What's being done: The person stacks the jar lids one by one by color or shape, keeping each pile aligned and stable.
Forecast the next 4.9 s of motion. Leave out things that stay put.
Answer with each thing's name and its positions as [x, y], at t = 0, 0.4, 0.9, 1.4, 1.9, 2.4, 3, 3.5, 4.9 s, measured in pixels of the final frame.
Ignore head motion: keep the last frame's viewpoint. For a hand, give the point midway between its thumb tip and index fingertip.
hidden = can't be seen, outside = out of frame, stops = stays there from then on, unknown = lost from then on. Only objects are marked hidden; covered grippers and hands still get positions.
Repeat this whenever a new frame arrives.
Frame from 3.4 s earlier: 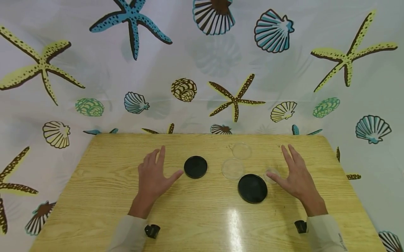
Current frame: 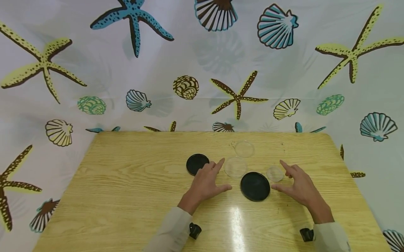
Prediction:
left hand: [215, 168] [217, 169] [220, 170] [222, 171] [227, 174] [228, 178] [230, 180] stops
right hand: [259, 168] [258, 170] [257, 172] [256, 174] [255, 178] [253, 181] [253, 182] stops

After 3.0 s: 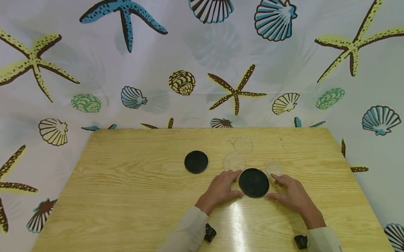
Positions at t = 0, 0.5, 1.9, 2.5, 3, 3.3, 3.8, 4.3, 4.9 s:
large black jar lid: [254, 183] [254, 183] [253, 182] [253, 183] [253, 183] [252, 182] [249, 180] [245, 180] [241, 180]
left hand: [229, 177] [228, 178] [227, 178] [228, 179] [228, 178] [227, 177] [224, 175] [220, 176] [217, 176]
right hand: [252, 178] [251, 179] [249, 179] [248, 181] [249, 180] [248, 180] [244, 178] [241, 178] [238, 178]

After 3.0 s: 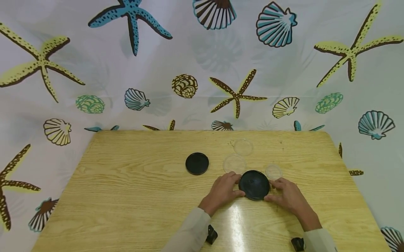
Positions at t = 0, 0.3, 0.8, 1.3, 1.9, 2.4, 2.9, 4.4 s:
large black jar lid: [254, 185] [253, 184] [250, 182] [246, 182] [242, 182] [240, 185] [233, 187] [221, 190]
left hand: [229, 180] [228, 179] [225, 178] [222, 178] [218, 178] [215, 180] [210, 183] [199, 186]
right hand: [250, 182] [249, 182] [246, 180] [242, 181] [239, 181] [236, 183] [231, 184] [220, 187]

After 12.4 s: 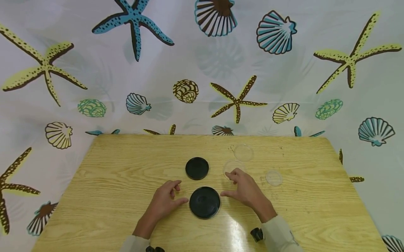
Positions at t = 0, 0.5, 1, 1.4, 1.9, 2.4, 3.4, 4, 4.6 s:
left hand: [176, 184] [175, 181] [174, 178] [175, 175] [175, 172] [176, 169] [178, 166] stops
right hand: [211, 177] [210, 173] [208, 170] [208, 166] [205, 163] [201, 162] [197, 160] [195, 162] [195, 163]

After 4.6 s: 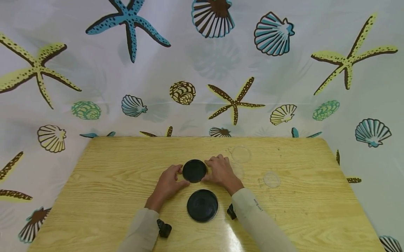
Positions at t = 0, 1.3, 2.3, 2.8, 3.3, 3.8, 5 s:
right hand: [193, 166] [192, 167] [191, 168] [192, 166] [193, 165] [194, 166] [197, 173]

